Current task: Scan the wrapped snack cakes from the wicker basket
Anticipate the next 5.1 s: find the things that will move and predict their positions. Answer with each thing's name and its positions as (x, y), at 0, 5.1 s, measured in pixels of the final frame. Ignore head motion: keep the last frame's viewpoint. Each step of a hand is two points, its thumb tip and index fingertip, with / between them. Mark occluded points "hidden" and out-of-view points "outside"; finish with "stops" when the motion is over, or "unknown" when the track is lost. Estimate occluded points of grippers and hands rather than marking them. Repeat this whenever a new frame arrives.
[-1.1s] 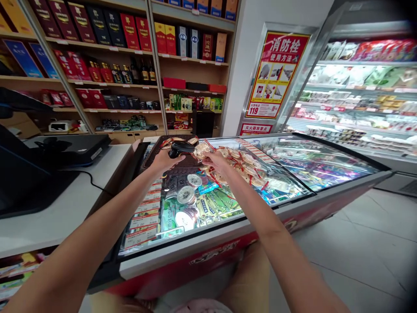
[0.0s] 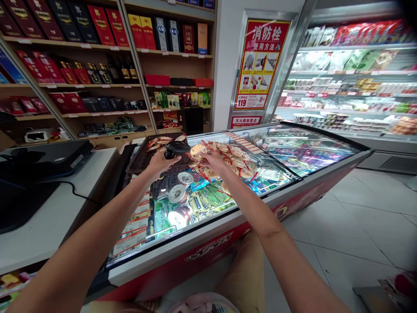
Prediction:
black handheld barcode scanner: (177, 149) (127, 150)
left hand: (183, 158)/(176, 157) (136, 157)/(128, 161)
right hand: (200, 154)/(203, 154) (168, 141)/(168, 142)

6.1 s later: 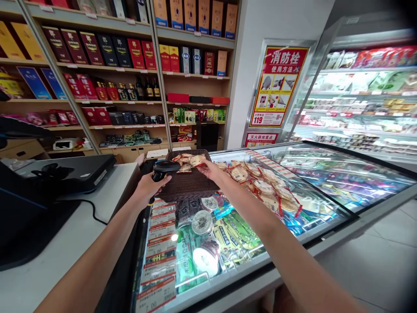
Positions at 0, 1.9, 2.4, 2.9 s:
black handheld barcode scanner: (165, 168) (173, 165) (158, 157) (167, 159)
left hand: (174, 177)/(165, 180) (184, 173)/(172, 176) (165, 165)/(157, 166) (174, 168)/(167, 166)

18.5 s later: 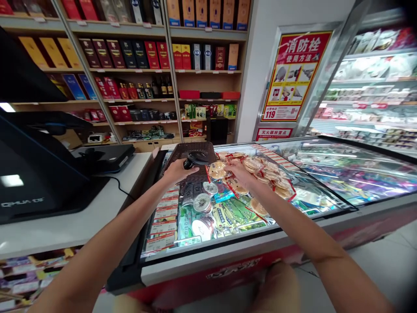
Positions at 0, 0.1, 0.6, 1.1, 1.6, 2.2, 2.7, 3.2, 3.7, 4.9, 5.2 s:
black handheld barcode scanner: (195, 160) (194, 161) (188, 180) (186, 187) (179, 189) stops
round snack cake in red-edged wrapper: (218, 170) (220, 171) (244, 176) stops
left hand: (200, 169)/(193, 168) (199, 170)/(191, 170) (187, 190)/(181, 187) (182, 196)/(178, 190) (201, 180)/(196, 189) (197, 151)/(198, 171) (210, 172)/(200, 146) (208, 171)/(203, 143) (210, 177)/(204, 149) (217, 226)/(218, 213) (214, 185)/(210, 186)
right hand: (224, 169)/(228, 166) (226, 171)/(230, 168) (244, 178)/(248, 173) (249, 182)/(255, 175) (224, 180)/(228, 190) (224, 151)/(223, 172) (222, 163)/(222, 141) (219, 165)/(218, 144) (218, 171)/(219, 149) (246, 203)/(265, 192) (232, 179)/(234, 174)

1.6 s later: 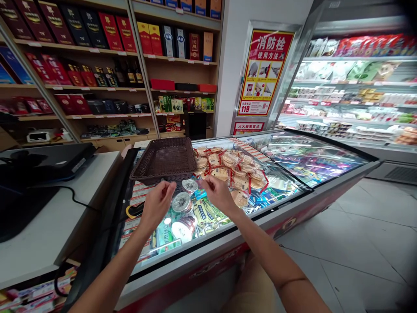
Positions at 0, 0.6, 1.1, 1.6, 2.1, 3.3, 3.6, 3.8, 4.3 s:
left hand: (175, 183)/(170, 193) (169, 150)/(171, 173) (186, 173)/(173, 145) (184, 172)/(175, 141) (186, 179)/(177, 148) (196, 229)/(197, 214) (190, 187)/(186, 189) (179, 148)/(172, 167) (168, 133)/(165, 153)
right hand: (201, 181)/(206, 190) (200, 150)/(200, 172) (198, 162)/(197, 139) (195, 164)/(192, 141) (194, 171)/(195, 147) (225, 199)/(242, 186) (209, 178)/(211, 172) (200, 152)/(202, 167) (194, 133)/(192, 153)

